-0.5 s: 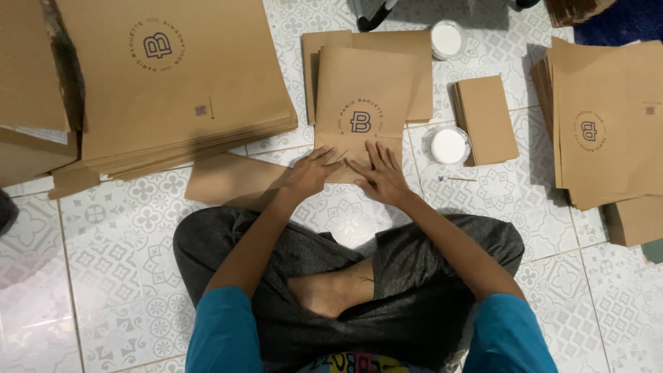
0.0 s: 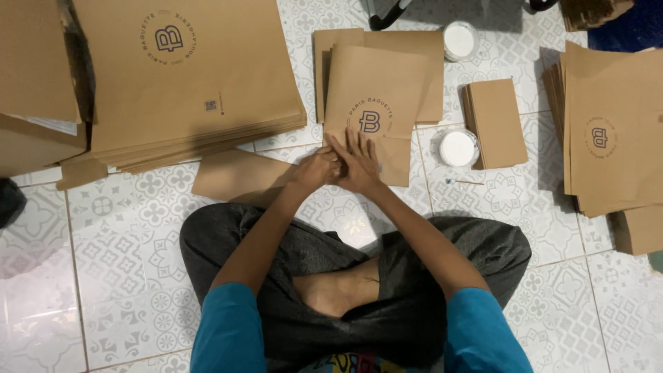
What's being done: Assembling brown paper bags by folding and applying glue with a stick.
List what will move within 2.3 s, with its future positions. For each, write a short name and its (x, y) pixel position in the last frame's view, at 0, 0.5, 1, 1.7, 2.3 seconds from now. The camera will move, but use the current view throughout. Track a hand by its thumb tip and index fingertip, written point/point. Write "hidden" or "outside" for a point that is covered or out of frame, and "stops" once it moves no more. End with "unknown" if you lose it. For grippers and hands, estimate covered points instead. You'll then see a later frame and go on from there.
left hand: (342, 171)/(341, 168) (324, 175)/(347, 165) (319, 178)/(341, 146) (333, 179)/(345, 164) (362, 177)/(380, 167)
right hand: (330, 183)/(327, 136) (402, 192)/(384, 156) (349, 186)/(356, 137) (354, 147)/(356, 132) (407, 203)/(393, 183)

